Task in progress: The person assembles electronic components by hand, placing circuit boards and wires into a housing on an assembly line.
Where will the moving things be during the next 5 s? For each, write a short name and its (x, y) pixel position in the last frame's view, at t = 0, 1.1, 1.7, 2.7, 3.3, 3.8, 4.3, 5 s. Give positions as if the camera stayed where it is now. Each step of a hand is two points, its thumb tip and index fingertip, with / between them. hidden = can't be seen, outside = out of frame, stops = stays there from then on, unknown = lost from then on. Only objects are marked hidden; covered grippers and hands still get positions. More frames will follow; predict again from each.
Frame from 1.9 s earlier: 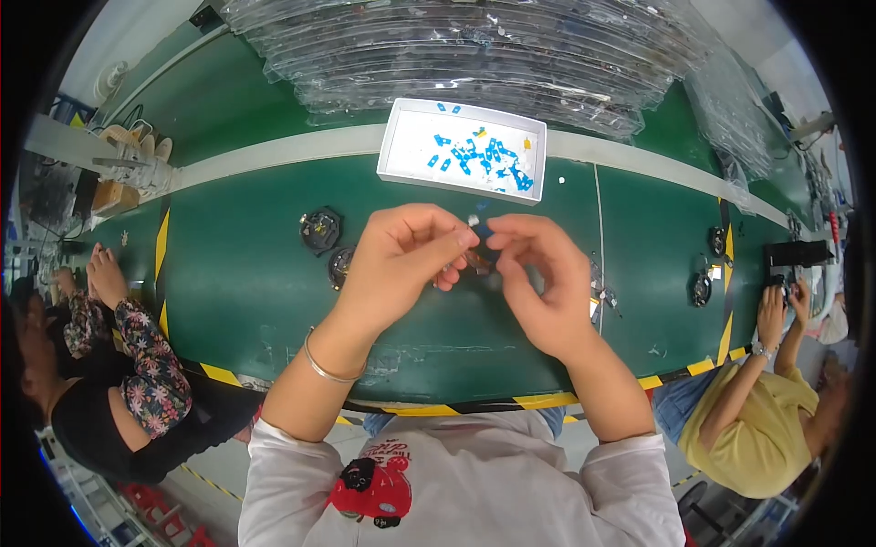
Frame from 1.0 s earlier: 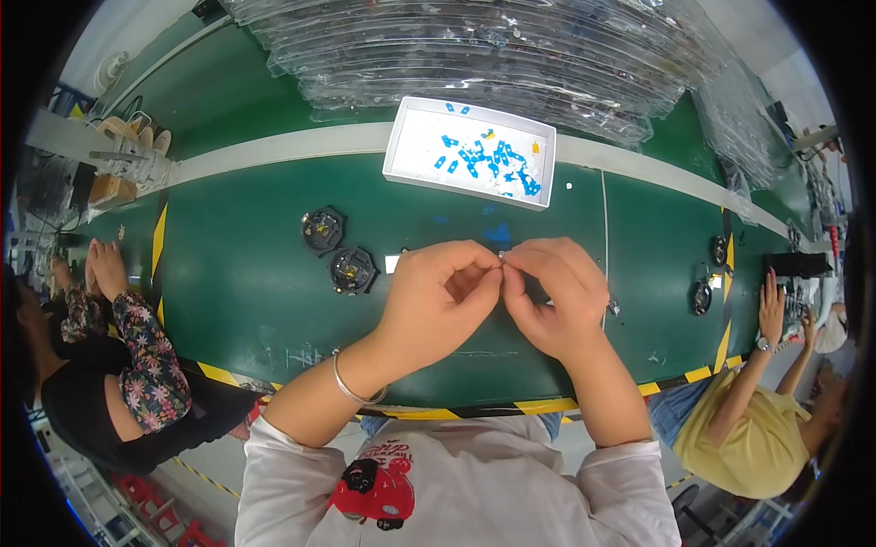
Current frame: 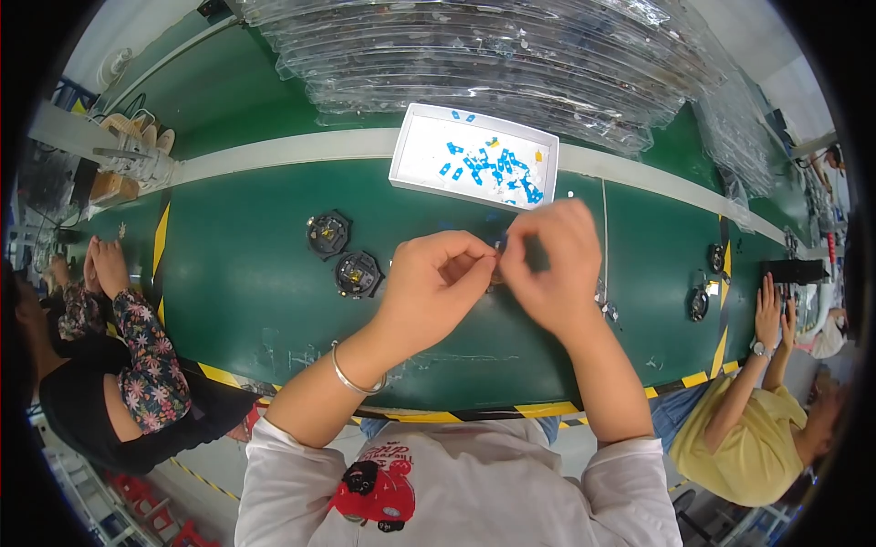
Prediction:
black round watch housing: (328, 234) (342, 205) (489, 271) (492, 281) stops
circuit board with battery and wires: (495, 267) (552, 252) (542, 294) (549, 298) (540, 301) (539, 299) (549, 301) (540, 304)
left hand: (489, 261)/(493, 263) (351, 229)/(340, 208) (490, 271)/(505, 241) (497, 286)/(510, 254) (491, 287)/(506, 260) (496, 288)/(508, 262) (502, 280)/(518, 263) (488, 292)/(508, 261)
right hand: (523, 235)/(521, 226) (546, 256)/(550, 245) (523, 298)/(527, 282) (530, 291)/(538, 283) stops

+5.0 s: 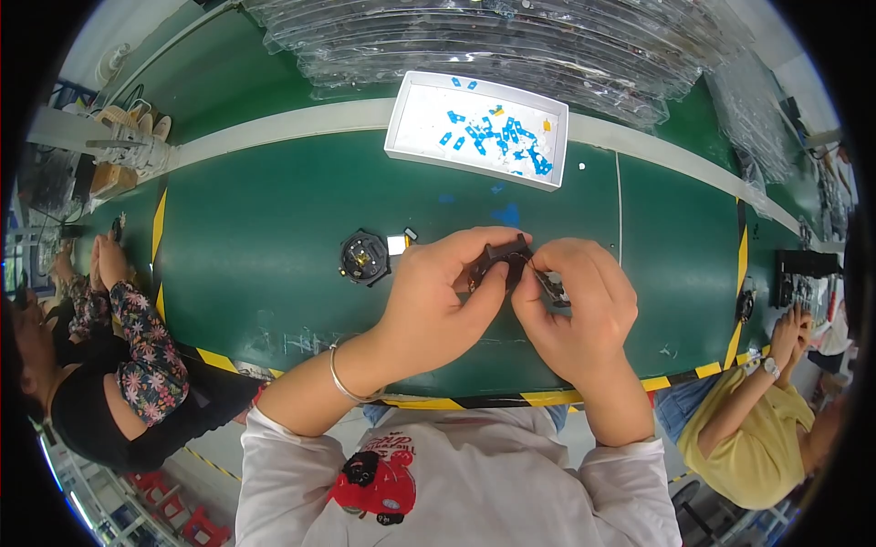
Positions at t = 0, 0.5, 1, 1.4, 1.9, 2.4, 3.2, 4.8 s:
black round watch housing: (500, 264) (498, 261) (479, 264) (495, 270) (472, 286) (462, 294) (486, 284) (477, 282)
circuit board with battery and wires: (547, 284) (541, 281) (547, 280) (552, 267) (594, 296) (601, 327) (544, 260) (479, 224)
left hand: (491, 271)/(514, 236) (507, 263)/(518, 240) (496, 247)/(510, 251) (491, 251)/(512, 246) (475, 271)/(496, 267) (470, 280)/(477, 279) (486, 270)/(504, 264) (492, 248)/(496, 241)
right hand: (535, 268)/(543, 263) (528, 265)/(535, 259) (522, 271)/(528, 258) (676, 356)/(674, 338) unknown

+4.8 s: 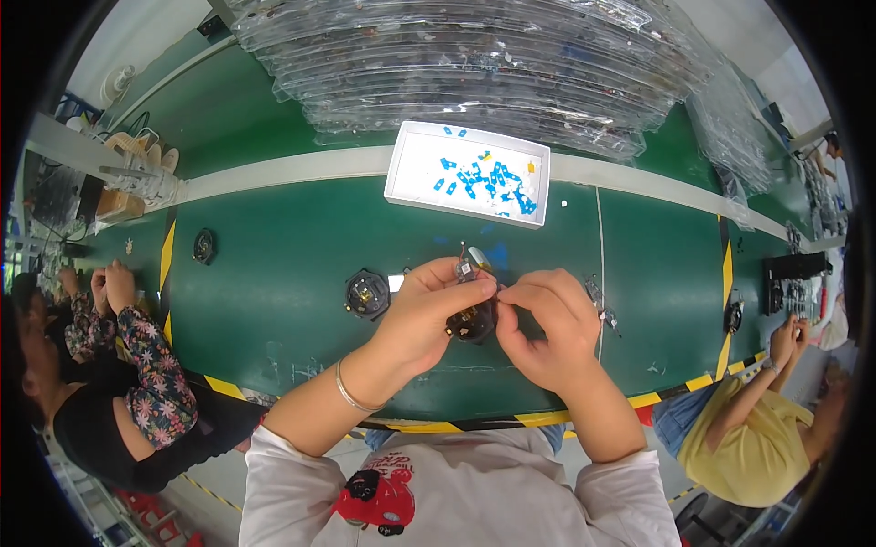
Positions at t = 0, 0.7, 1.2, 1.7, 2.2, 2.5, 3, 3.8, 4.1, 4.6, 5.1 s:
black round watch housing: (471, 315) (465, 305) (485, 296) (489, 308) (488, 304) (471, 294) (516, 308) (674, 305) (704, 303) stops
circuit board with battery and wires: (471, 265) (468, 258) (500, 252) (510, 277) (512, 270) (490, 259) (545, 279) (718, 306) stops
circuit board with battery and wires: (397, 282) (397, 282) (397, 282) (397, 282) (397, 282) (397, 282) (397, 282) (438, 285) (445, 281) (480, 286) (493, 310)
left hand: (484, 284)/(487, 277) (482, 276)/(486, 271) (483, 288)/(500, 261) (493, 301)/(508, 271) (492, 303)/(504, 268) (476, 276)/(483, 264) (494, 291)/(499, 264) (421, 286)/(444, 260) (436, 281)/(441, 273) (466, 296)/(479, 282) (491, 300)/(495, 297)
right hand: (509, 300)/(510, 295) (520, 290)/(517, 279) (523, 299)/(529, 285) (517, 298)/(521, 288) (514, 295)/(514, 286) (530, 291)/(524, 282) (556, 281)/(559, 273) (670, 255)/(676, 242) (510, 268)/(506, 252) (499, 281)/(493, 278) (501, 288)/(491, 273)

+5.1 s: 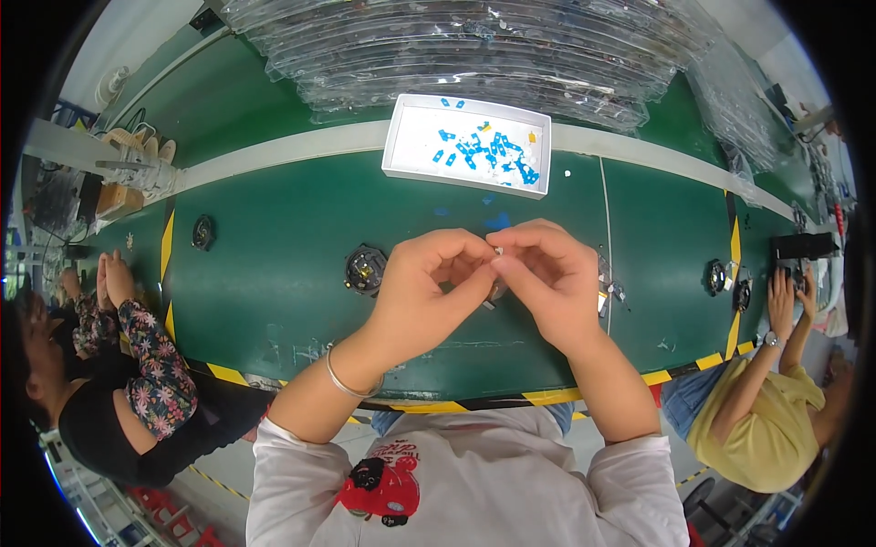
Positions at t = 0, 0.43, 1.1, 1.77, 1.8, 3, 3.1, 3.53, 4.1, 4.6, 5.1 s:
black round watch housing: (365, 269) (365, 269) (365, 269) (400, 290) (402, 287) (486, 252) (485, 251) (484, 255) (479, 256) (467, 254) (477, 263)
circuit board with battery and wires: (495, 280) (498, 268) (471, 242) (517, 238) (516, 240) (538, 257) (536, 256) (536, 260) (527, 265) (518, 245) (521, 244)
left hand: (493, 270)/(497, 267) (489, 268)/(490, 261) (484, 260)/(479, 227) (386, 283)/(377, 262) (391, 282)/(384, 260) (484, 257)/(497, 220) (483, 258)/(497, 221) (481, 259)/(496, 224) (485, 254)/(497, 227) (476, 240)/(487, 232) (477, 249)/(493, 237)
right hand: (503, 257)/(493, 241) (514, 256)/(512, 248) (480, 266)/(482, 236) (513, 245)/(510, 220) (511, 248)/(508, 223) (513, 256)/(524, 245) (513, 256)/(523, 244) (515, 254)/(523, 246) (509, 258)/(517, 251) (501, 255)/(507, 232) (513, 252)/(514, 235)

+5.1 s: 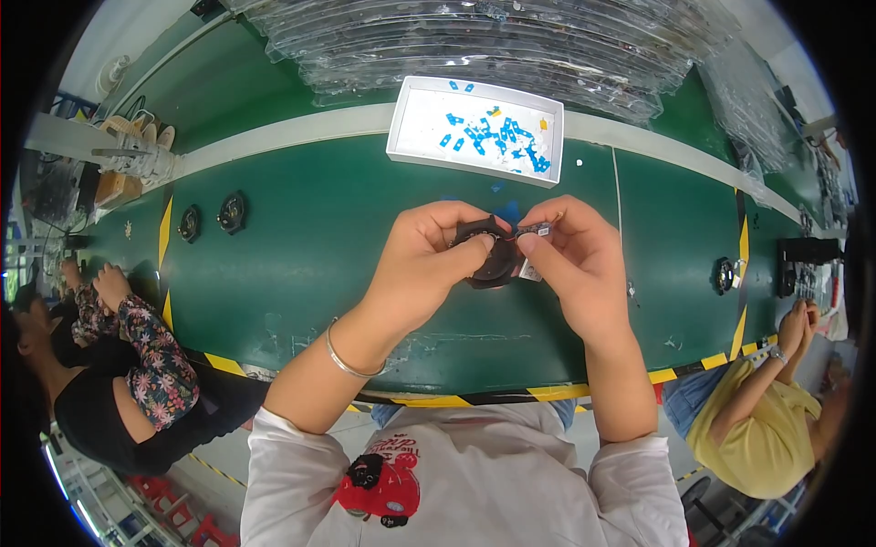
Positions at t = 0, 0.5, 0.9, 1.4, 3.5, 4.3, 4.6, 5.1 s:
black round watch housing: (486, 253) (488, 256) (484, 260) (482, 255) (473, 270) (471, 266) (494, 255) (497, 259)
circuit board with battery and wires: (534, 235) (536, 236) (534, 238) (524, 239) (472, 219) (480, 210) (522, 210) (521, 212)
left hand: (485, 239)/(503, 226) (489, 243)/(508, 231) (488, 248)/(505, 236) (483, 245)/(492, 238) (496, 239)/(495, 234) (486, 234)/(500, 232) (489, 250)/(505, 217) (495, 258)/(505, 224)
right hand: (524, 243)/(525, 225) (526, 245)/(527, 230) (522, 251)/(523, 234) (527, 248)/(526, 228) (522, 261)/(525, 252) (522, 250)/(525, 238) stops

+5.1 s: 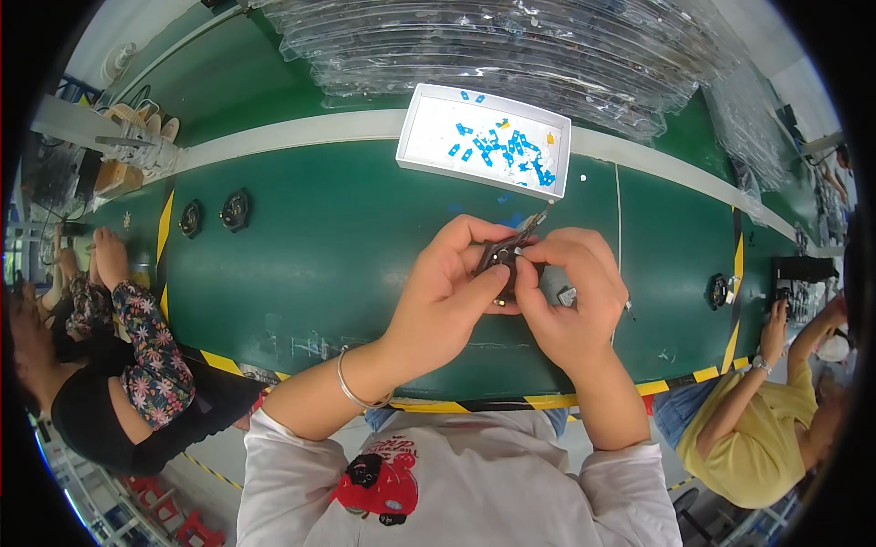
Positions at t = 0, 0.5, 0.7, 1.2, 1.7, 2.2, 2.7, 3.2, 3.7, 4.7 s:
black round watch housing: (504, 271) (485, 263) (488, 264) (708, 278) stops
circuit board with battery and wires: (530, 227) (507, 217) (516, 228) (721, 296) stops
circuit board with battery and wires: hidden hidden hidden (590, 298) (593, 290) (493, 244) (437, 238) (445, 240) (458, 242) (471, 254)
circuit board with battery and wires: hidden hidden hidden hidden hidden (554, 305) (558, 322) stops
tiny white pad: (583, 176) (583, 176) (583, 176) (583, 176) (583, 176) (583, 176) (583, 176) (583, 176) (583, 176) (567, 208)
left hand: (502, 270)/(513, 237) (493, 241)/(492, 231) (502, 249)/(498, 240) (281, 165)/(263, 142) (309, 225)/(311, 191) (522, 272)/(530, 250) (465, 234)/(470, 231) (472, 240)/(478, 234) (477, 243)/(483, 239) (480, 245)/(490, 245)
right hand: (528, 263)/(534, 254) (542, 259)/(536, 245) (538, 246)/(535, 225) (723, 274)/(724, 270) (619, 287)/(626, 280) (550, 261)/(546, 251) (545, 293)/(549, 281) (533, 265)/(537, 257) (613, 187)/(610, 170) (583, 213)/(585, 202)

